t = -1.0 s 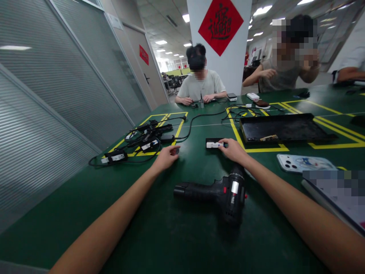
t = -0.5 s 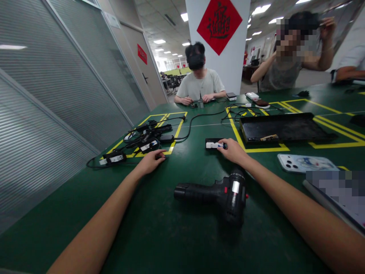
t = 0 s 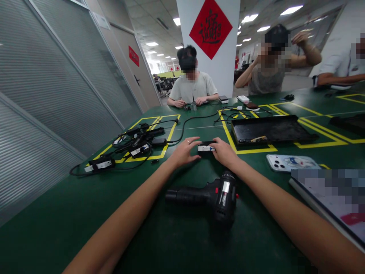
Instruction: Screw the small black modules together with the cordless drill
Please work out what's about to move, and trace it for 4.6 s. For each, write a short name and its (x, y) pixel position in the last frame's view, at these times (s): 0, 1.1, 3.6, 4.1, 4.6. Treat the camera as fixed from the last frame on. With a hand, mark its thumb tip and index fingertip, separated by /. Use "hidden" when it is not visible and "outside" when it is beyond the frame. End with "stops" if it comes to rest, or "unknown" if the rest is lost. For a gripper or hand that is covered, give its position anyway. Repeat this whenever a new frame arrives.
small black module housing: (206, 149) hidden hidden (99, 202) hidden
small white-labelled module: (206, 148) (209, 144) hidden (101, 190) (77, 206)
right hand: (213, 150)/(208, 148) (210, 147)/(211, 142) (185, 173)/(181, 174) stops

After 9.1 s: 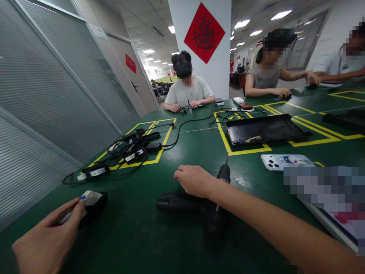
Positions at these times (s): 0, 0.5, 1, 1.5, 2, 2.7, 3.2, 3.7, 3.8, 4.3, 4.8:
black cordless drill: (203, 208) (203, 208) (203, 208) (203, 208) (203, 208) (209, 202) (218, 153) (236, 155) (241, 153) (248, 164) (247, 169)
small black module housing: hidden hidden (103, 203) (177, 155) (182, 156) (191, 157) (191, 157) (191, 157) (191, 157) (197, 156) (197, 154)
small white-labelled module: hidden hidden (98, 198) (177, 158) (183, 159) (193, 160) (193, 160) (193, 160) (193, 160) (196, 159) (196, 156)
right hand: (180, 179)/(175, 179) (180, 179)/(176, 180) (179, 179)/(177, 180) (188, 160)/(185, 162) (192, 156)/(186, 158) (213, 147)/(208, 148) (206, 183)/(206, 166) (226, 157)/(223, 150) (229, 153)/(225, 146) (230, 169)/(228, 166) (230, 176)/(228, 174)

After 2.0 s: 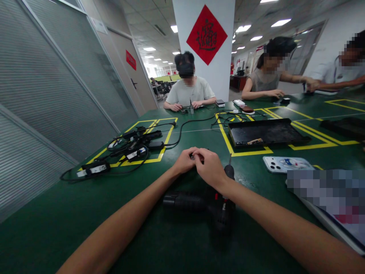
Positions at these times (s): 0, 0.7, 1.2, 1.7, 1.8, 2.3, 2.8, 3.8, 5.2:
black cordless drill: (209, 204) (215, 201) (227, 152) (245, 155) (250, 153) (256, 164) (254, 169) (248, 173) (248, 172)
small black module housing: (187, 155) (198, 156) (198, 156) (198, 156) (198, 156) (201, 155) (202, 154) (198, 152) (198, 151)
small white-labelled module: (188, 158) (199, 159) (199, 159) (199, 159) (199, 159) (201, 159) (201, 156) (197, 154) (198, 154)
left hand: (200, 160)/(202, 159) (205, 218)/(207, 191) (220, 174)/(217, 168) (240, 190)/(234, 161) (235, 194)/(236, 172) (207, 162)/(196, 149) (205, 158)/(201, 149) (202, 156)/(198, 148) (202, 156)/(198, 148)
right hand: (198, 156)/(192, 157) (219, 147)/(214, 148) (215, 182)/(214, 165) (235, 157)/(230, 150) (237, 153)/(233, 147) (238, 169)/(235, 166) (238, 175)/(235, 173) (237, 182)/(234, 184) (235, 180)/(232, 179)

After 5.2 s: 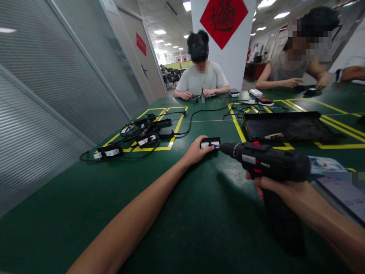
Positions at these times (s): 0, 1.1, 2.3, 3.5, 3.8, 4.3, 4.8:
black cordless drill: (271, 169) (272, 169) (264, 177) (266, 180) (267, 181) (268, 182) (270, 179)
right hand: (255, 177)/(250, 175) (256, 179)/(251, 176) (239, 186)/(240, 170) (251, 191)/(242, 167) (252, 191)/(243, 170) (251, 191)/(244, 161) (251, 186)/(251, 190)

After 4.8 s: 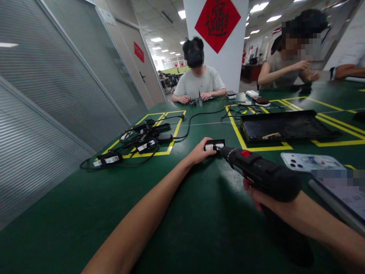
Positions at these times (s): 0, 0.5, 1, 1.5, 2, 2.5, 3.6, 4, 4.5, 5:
right hand: (248, 188)/(249, 192) (248, 186)/(248, 192) (249, 185)/(254, 200) (247, 185)/(251, 194) (246, 191)/(244, 186) (244, 184)/(248, 188) (241, 182)/(242, 180) (244, 182)/(249, 193) (243, 183)/(244, 185) (243, 182)/(244, 187)

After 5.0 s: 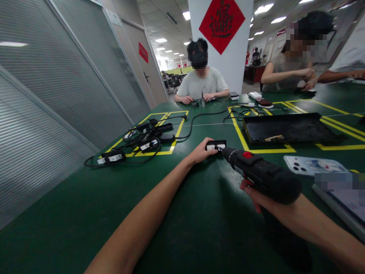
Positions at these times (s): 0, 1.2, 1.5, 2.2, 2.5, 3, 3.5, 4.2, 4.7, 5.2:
right hand: (246, 184)/(246, 188) (248, 186)/(259, 206) (248, 184)/(251, 194) (248, 186)/(260, 207) (247, 185)/(256, 202) (246, 186)/(253, 198) (247, 185)/(260, 206) (248, 184)/(260, 205) (249, 184)/(258, 204) (248, 184)/(260, 206)

